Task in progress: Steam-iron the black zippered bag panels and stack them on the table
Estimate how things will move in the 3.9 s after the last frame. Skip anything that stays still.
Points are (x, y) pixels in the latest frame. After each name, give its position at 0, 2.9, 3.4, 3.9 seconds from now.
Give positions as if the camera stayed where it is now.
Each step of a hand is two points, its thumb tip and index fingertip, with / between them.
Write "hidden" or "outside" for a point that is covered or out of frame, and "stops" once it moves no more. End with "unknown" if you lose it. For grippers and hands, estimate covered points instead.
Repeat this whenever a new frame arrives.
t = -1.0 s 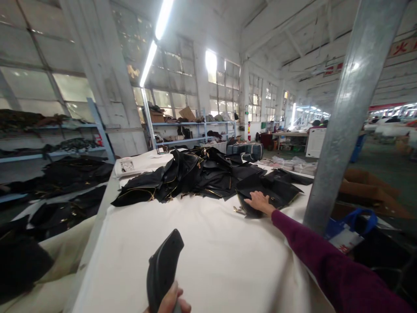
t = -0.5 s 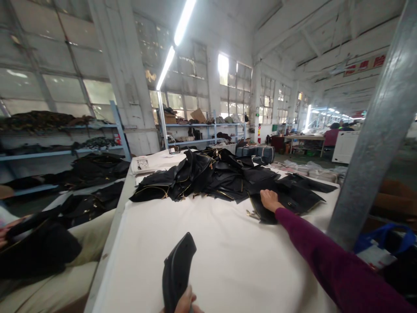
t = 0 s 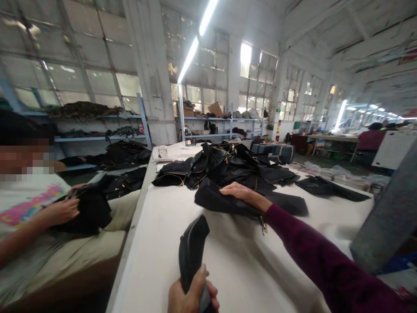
black bag panel with gold zipper: (229, 200) (212, 215) (216, 218) (219, 221)
right hand: (220, 192)/(225, 201) (235, 202)/(243, 210) unknown

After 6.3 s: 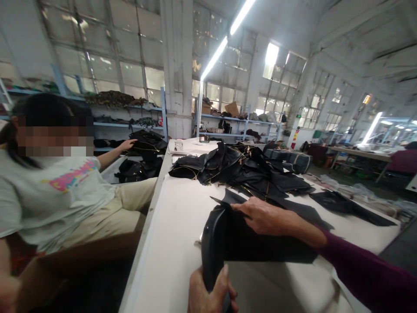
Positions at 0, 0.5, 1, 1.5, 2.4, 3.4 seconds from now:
black and grey handheld heat tool: (214, 252) (200, 245) (199, 246) (199, 247) (208, 249) (205, 255)
black bag panel with gold zipper: (264, 237) (265, 233) (268, 242) (283, 248) (259, 241) (271, 275)
left hand: (233, 262)/(227, 282) (219, 254)/(222, 280) unknown
right hand: (248, 219)/(230, 210) (251, 214)/(252, 213) (249, 227)/(244, 228) (284, 209)/(285, 206) (240, 221)/(234, 205) (252, 227)/(255, 226)

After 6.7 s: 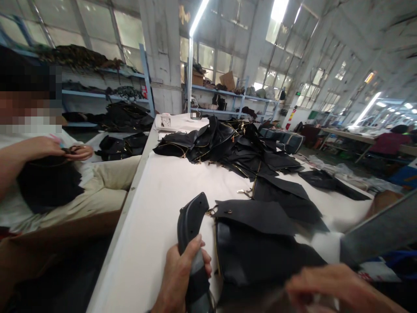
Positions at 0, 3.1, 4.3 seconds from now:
black and grey handheld heat tool: (192, 237) (192, 235) (191, 227)
black bag panel with gold zipper: (261, 252) (251, 228) (260, 230)
right hand: (286, 277)/(274, 264) (231, 209)/(229, 213) (234, 227)/(225, 221)

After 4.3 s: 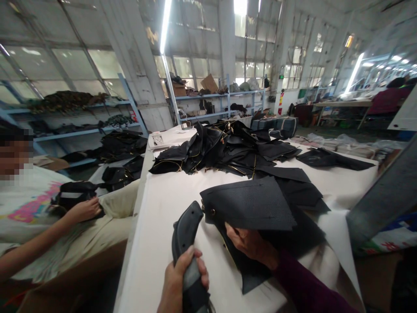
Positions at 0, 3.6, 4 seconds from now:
black and grey handheld heat tool: (186, 242) hidden (202, 254)
black bag panel with gold zipper: (261, 226) (274, 269) (279, 269)
right hand: (234, 230)/(224, 226) (248, 223)/(239, 217) (245, 220)/(240, 216)

